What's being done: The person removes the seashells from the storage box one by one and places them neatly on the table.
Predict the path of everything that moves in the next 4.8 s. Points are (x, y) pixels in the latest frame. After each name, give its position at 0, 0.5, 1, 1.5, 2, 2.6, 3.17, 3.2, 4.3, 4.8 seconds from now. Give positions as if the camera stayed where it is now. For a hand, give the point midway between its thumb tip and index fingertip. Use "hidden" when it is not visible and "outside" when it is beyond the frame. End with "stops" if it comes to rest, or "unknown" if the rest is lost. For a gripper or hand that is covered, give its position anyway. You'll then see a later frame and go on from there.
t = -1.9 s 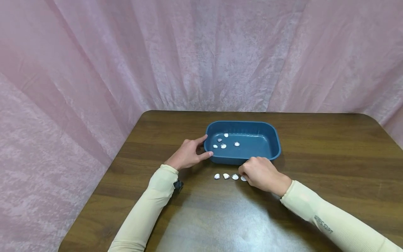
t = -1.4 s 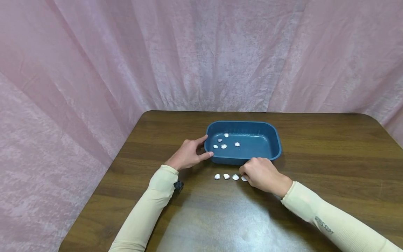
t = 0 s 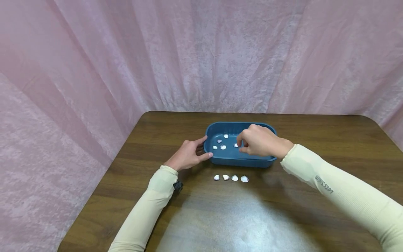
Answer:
small lilac-white seashell: (236, 146) (236, 146) (236, 146) (236, 146) (237, 145) (236, 142) (236, 145) (235, 145) (248, 164) (252, 177)
right hand: (237, 150) (232, 141) (234, 140) (233, 144) (234, 144) (233, 140) (232, 144) (232, 145) (245, 162) (250, 175)

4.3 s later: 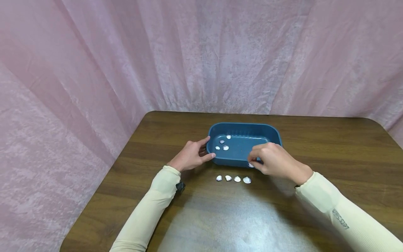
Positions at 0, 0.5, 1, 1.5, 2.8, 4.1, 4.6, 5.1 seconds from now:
small lilac-white seashell: (251, 165) (255, 178) (256, 182) stops
right hand: (248, 163) (253, 176) (256, 179) (255, 179) (256, 172) (247, 152) (240, 146) (229, 143)

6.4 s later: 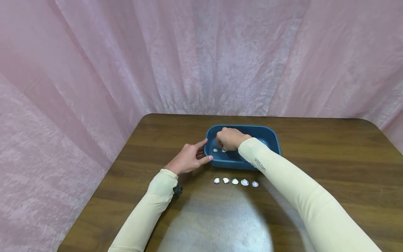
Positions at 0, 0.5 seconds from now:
round white seashell: (224, 150) (230, 146)
right hand: (220, 149) (228, 143)

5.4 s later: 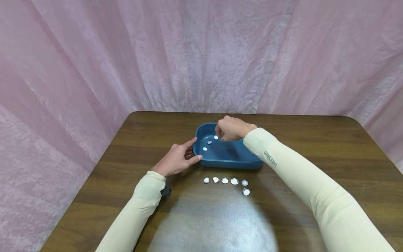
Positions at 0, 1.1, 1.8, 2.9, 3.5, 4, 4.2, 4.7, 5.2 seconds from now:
small purple seashell: (209, 142) hidden (209, 143) (210, 141) (220, 145) (227, 155) (229, 159) (232, 172) (233, 181)
right hand: (219, 139) (207, 142) (206, 143) (209, 142) (216, 145) (223, 156) (225, 160) (229, 171) (230, 181)

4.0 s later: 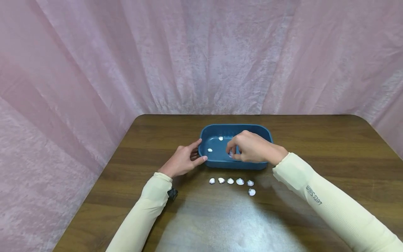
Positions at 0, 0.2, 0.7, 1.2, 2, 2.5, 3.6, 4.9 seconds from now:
small purple seashell: (231, 155) (233, 159) (237, 171) (238, 181) (240, 189) stops
right hand: (228, 156) (230, 160) (233, 171) (235, 181) (238, 189) (239, 190) (236, 180) (217, 137)

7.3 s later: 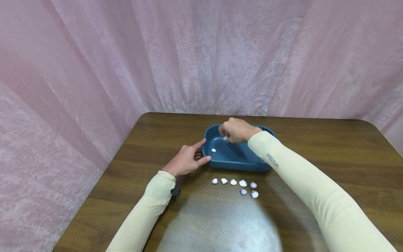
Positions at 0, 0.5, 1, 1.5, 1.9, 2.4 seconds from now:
small white seashell: (225, 138) (228, 142) (231, 149) (231, 165) (232, 177) (233, 190)
right hand: (223, 139) (225, 143) (228, 151) (228, 167) (230, 179) (232, 191)

